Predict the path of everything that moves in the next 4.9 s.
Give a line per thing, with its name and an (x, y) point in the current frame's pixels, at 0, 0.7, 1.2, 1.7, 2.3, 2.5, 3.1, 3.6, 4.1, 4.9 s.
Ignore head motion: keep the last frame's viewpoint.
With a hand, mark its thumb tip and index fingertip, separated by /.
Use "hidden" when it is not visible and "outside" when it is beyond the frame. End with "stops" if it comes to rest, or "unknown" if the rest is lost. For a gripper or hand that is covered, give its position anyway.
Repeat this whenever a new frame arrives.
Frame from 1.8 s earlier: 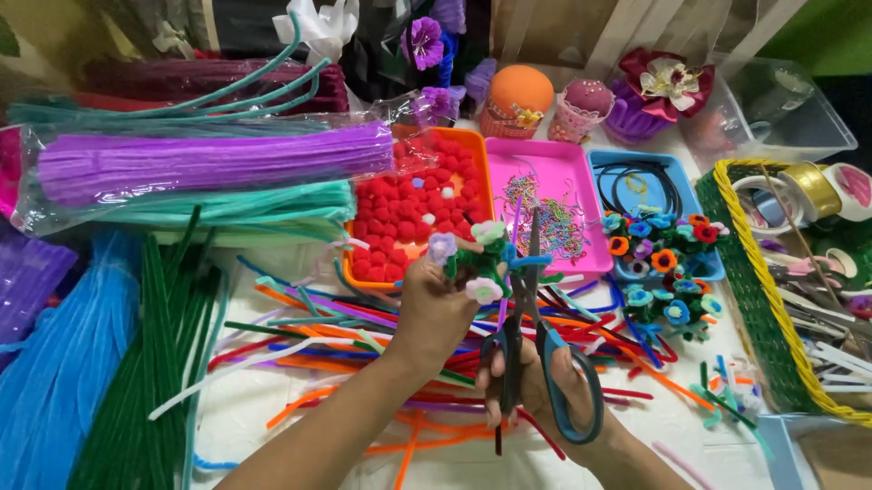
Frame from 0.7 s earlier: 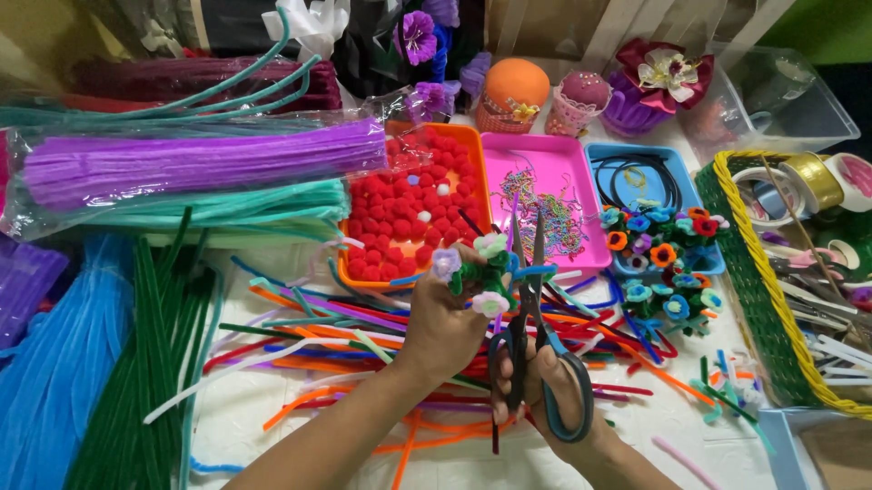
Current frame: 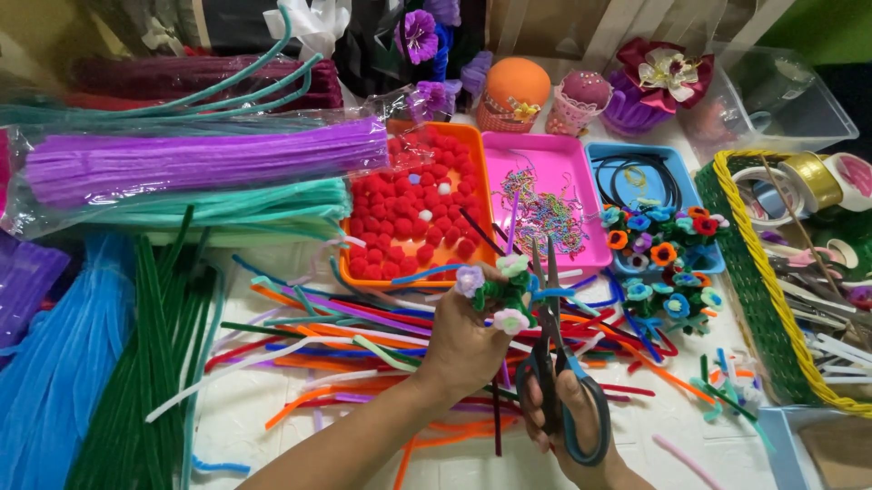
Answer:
blue and black scissors: (550, 340) (555, 346) (563, 346) (586, 360) (560, 336) (554, 334) (569, 362) (576, 364) (579, 358) (515, 309)
pastel pipe-cleaner flower bouquet: (501, 293) (494, 283) (490, 274) (461, 248) (487, 270) (487, 274) (519, 297) (521, 303) (495, 253) (488, 254)
left hand: (526, 312)/(509, 290) (526, 292)/(525, 292) (514, 296)/(499, 298) (492, 259)/(492, 266) (514, 288)/(500, 293) (515, 292)/(498, 296) (546, 317)/(536, 322) (546, 324)/(528, 335) (506, 281)/(500, 275) (485, 288)/(492, 278)
right hand: (563, 366)/(533, 402) (581, 368)/(523, 408) (593, 360)/(530, 403) (617, 387)/(538, 403) (551, 365)/(513, 365) (546, 362)/(539, 382) (559, 388)/(537, 393) (584, 398)/(541, 424) (548, 380)/(561, 372) (487, 262)/(483, 248)

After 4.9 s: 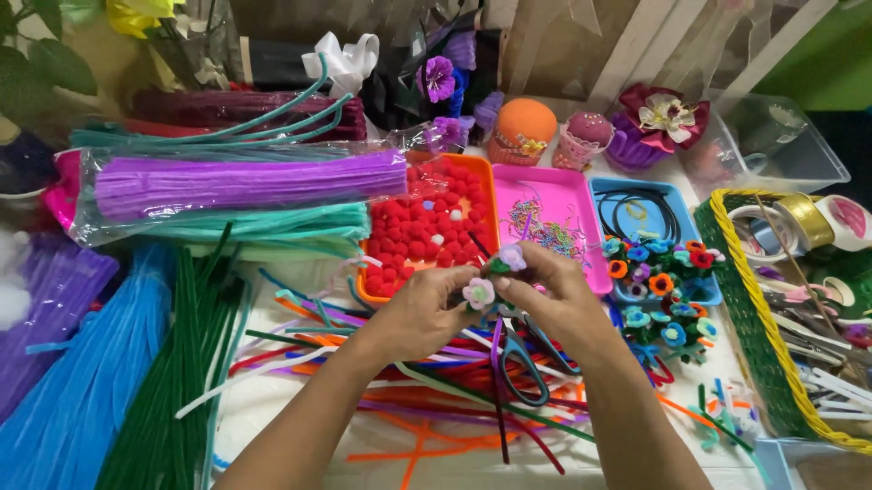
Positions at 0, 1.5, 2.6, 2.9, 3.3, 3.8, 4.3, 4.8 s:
pastel pipe-cleaner flower bouquet: (495, 279) (489, 260) (454, 231) (463, 234) (467, 245) (472, 243) (451, 254) (476, 270)
left hand: (491, 310)/(498, 301) (485, 277)/(487, 269) (461, 270)/(459, 235) (469, 270)/(470, 235) (476, 282)/(477, 239) (481, 283)/(473, 230) (442, 250)/(446, 233) (471, 267)/(472, 249)
right hand: (494, 287)/(490, 273) (495, 275)/(490, 266) (513, 312)/(516, 300) (497, 265)/(501, 242) (482, 266)/(483, 248) (485, 256)/(485, 241) (583, 255)/(578, 228) (633, 329)/(635, 316)

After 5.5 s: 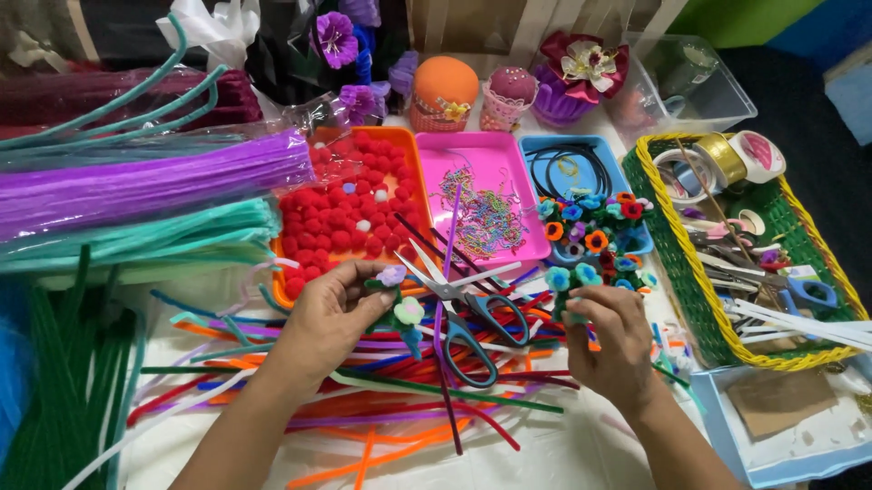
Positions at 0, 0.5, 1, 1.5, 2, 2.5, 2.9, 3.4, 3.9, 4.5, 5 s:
pastel pipe-cleaner flower bouquet: (401, 299) (398, 301) (397, 297) (396, 298) (393, 298) (395, 297) (395, 294) (394, 285) (386, 289) (383, 287) (379, 285)
teal and mint pipe-cleaner flower bouquet: (628, 276) (625, 269) (647, 281) (595, 296) (595, 296) (595, 296) (595, 296) hidden hidden hidden hidden
orange and red pipe-cleaner flower bouquet: hidden (611, 270) (611, 270) (611, 270) (643, 253) (620, 268) (608, 270) stops
left hand: (391, 298)/(395, 270) (394, 303)/(398, 277) (390, 294)/(395, 274) (389, 295)/(396, 275) (386, 295)/(393, 275) (388, 295)/(393, 276) (389, 291)/(393, 271) (388, 282)/(389, 263) (389, 284)/(391, 263) (384, 286)/(386, 267) (381, 283)/(384, 263)
right hand: (566, 312)/(566, 305) (619, 273)/(632, 250) (670, 284)/(664, 265) (644, 270)/(643, 269) (639, 274)/(639, 264) (632, 288)/(629, 271) (611, 230)/(613, 226) (449, 241)/(445, 225) (518, 181)/(512, 174) (528, 175)/(519, 170) (503, 192)/(502, 190)

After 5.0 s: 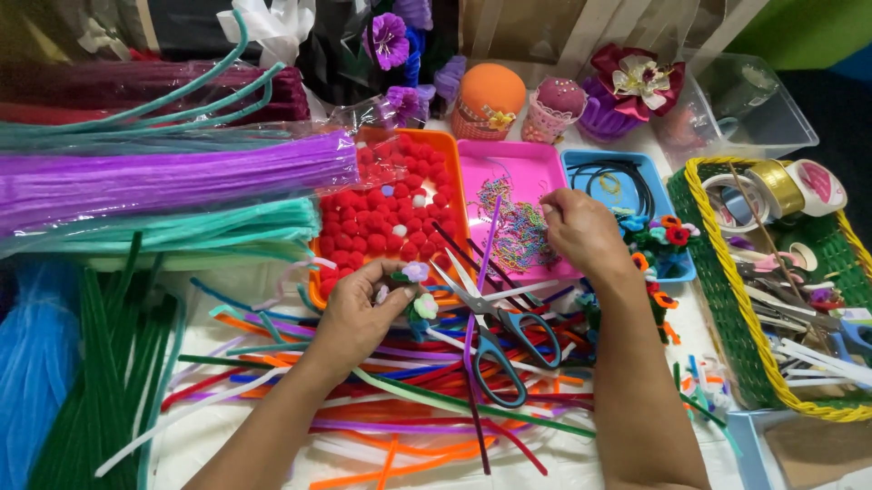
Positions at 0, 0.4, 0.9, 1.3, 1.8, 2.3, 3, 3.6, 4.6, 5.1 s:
right hand: (544, 207)/(542, 205) (553, 203)/(544, 197) (522, 225)/(516, 221) (525, 220)/(512, 203) (524, 227)/(503, 225) (522, 220)/(511, 218) (527, 228)/(507, 234) (526, 245)/(511, 254) (510, 226)/(490, 217) (512, 218)/(504, 217)

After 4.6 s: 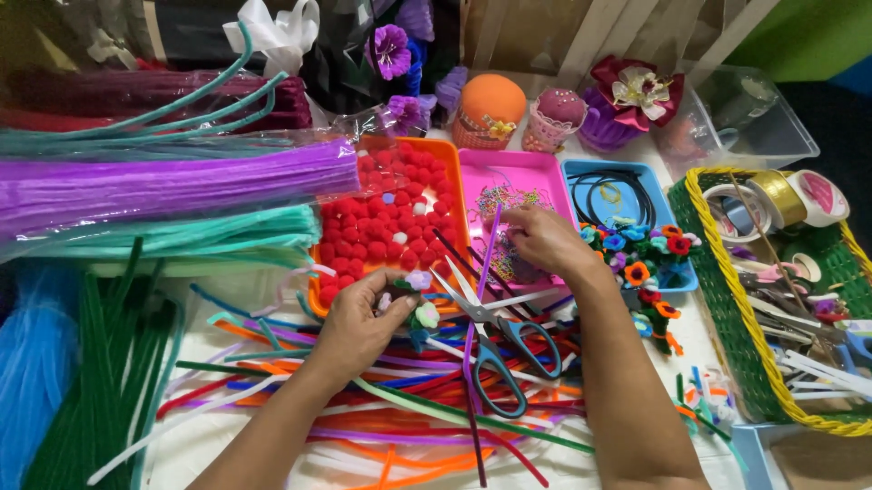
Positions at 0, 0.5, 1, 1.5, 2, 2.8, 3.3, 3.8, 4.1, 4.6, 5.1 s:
pastel pipe-cleaner flower bouquet: (416, 302) (417, 303) (418, 304) (418, 303) (420, 303) (421, 305) (429, 310) (432, 327) (425, 332) (423, 323) (424, 325)
small ball chain: hidden hidden hidden hidden hidden (542, 221) (514, 243) (455, 282) (454, 286) (440, 292) (443, 293)
left hand: (418, 305)/(425, 288) (414, 306)/(419, 290) (413, 306)/(421, 289) (413, 307)/(420, 290) (415, 306)/(421, 289) (413, 308)/(420, 290) (427, 310)/(434, 276) (435, 329)/(452, 279) (438, 316)/(449, 285) (444, 319)/(446, 315) (445, 330)/(452, 314)
right hand: (510, 234)/(490, 225) (511, 226)/(504, 226) (520, 227)/(518, 228) (506, 227)/(499, 224) (508, 234)/(511, 235) (551, 212)/(545, 214) (531, 233)/(521, 231) (471, 281)/(455, 274) (472, 290)/(449, 278) (459, 306)/(436, 283) (461, 313)/(434, 287)

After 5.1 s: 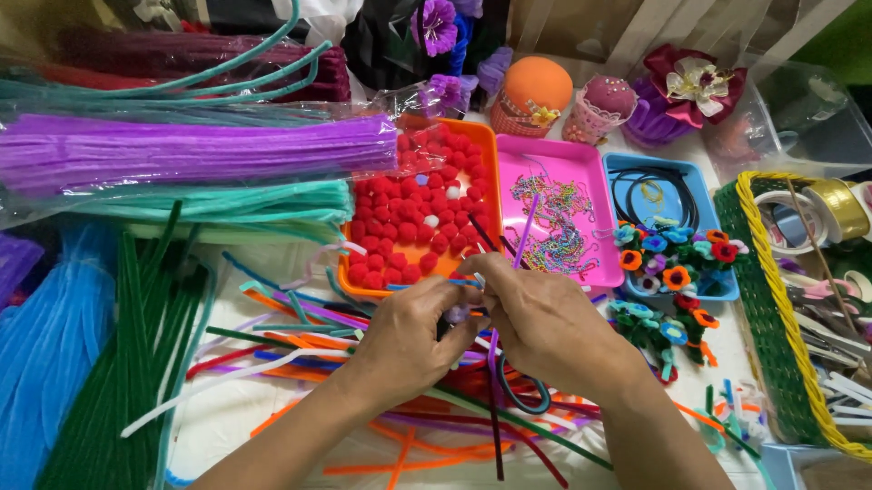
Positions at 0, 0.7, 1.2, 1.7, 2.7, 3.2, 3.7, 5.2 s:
pastel pipe-cleaner flower bouquet: (454, 313) (439, 318) (436, 332) (458, 322) (473, 312) (468, 291) (464, 273) (459, 273)
left hand: (475, 320)/(482, 304) (471, 304)/(474, 306) (470, 297)/(473, 312) (454, 295)/(487, 264) (462, 312)/(475, 281) (465, 302)/(470, 274) (465, 303)/(475, 266) (455, 291)/(463, 256)
right hand: (493, 304)/(467, 275) (482, 298)/(483, 299) (486, 292)/(481, 295) (507, 269)/(500, 281) (492, 288)/(491, 295) (495, 282)/(483, 289) (491, 288)/(492, 305) (482, 286)/(487, 299)

